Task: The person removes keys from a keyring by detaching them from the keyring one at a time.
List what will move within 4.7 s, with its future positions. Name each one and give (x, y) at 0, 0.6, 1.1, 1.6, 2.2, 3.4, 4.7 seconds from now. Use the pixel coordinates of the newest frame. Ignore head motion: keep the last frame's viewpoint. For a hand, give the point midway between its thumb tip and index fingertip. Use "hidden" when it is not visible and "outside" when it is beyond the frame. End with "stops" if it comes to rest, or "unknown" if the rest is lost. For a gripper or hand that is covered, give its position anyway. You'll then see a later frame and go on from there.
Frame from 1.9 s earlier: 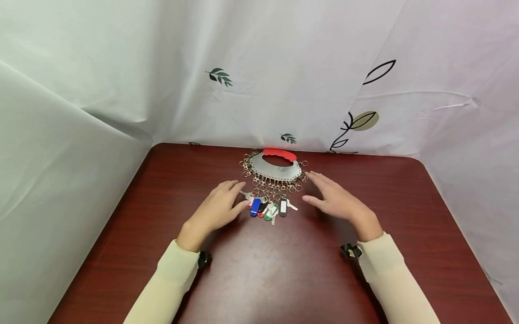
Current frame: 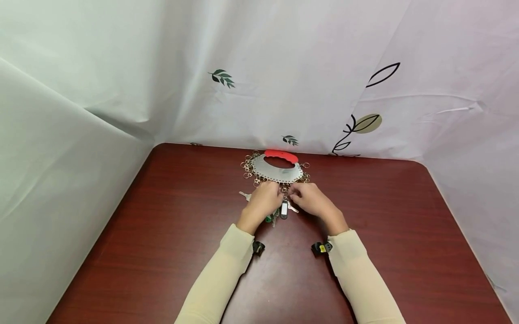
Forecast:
left hand: (276, 198) (279, 201) (278, 197) (277, 188) stops
right hand: (287, 196) (285, 199) (285, 197) (284, 189) stops

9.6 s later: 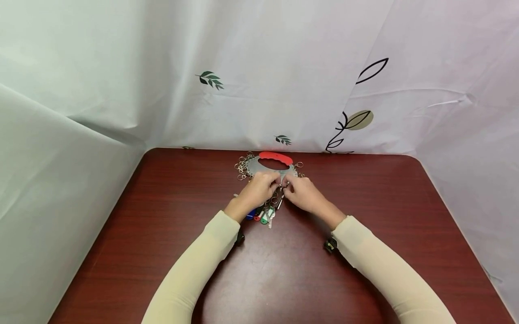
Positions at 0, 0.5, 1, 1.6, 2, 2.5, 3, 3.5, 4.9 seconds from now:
key with black tag: (280, 200) (280, 200) (281, 199) (281, 199) (282, 199) (284, 196) (300, 187) (325, 172) hidden
left hand: (274, 185) (274, 184) (278, 185) (277, 188) (277, 189) (278, 192) (279, 195) (278, 197) (247, 195)

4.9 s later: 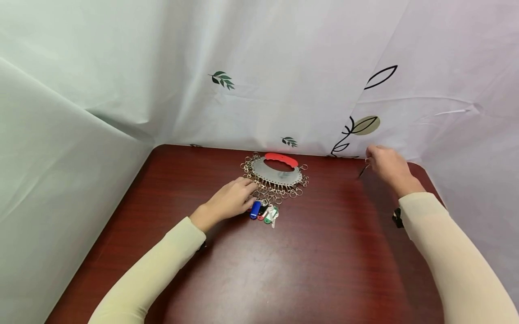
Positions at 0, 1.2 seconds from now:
left hand: (253, 194) (241, 197)

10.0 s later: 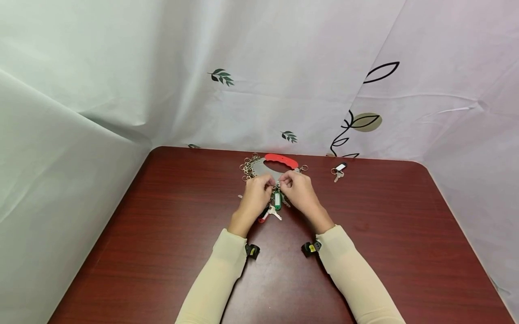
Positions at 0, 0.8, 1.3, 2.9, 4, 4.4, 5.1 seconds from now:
key with green tag: (278, 201) (276, 200) (276, 200) (277, 199) (276, 198) (277, 197) (290, 182)
left hand: (269, 186) (270, 187) (270, 187) (274, 189) (271, 186) (271, 187) (277, 198)

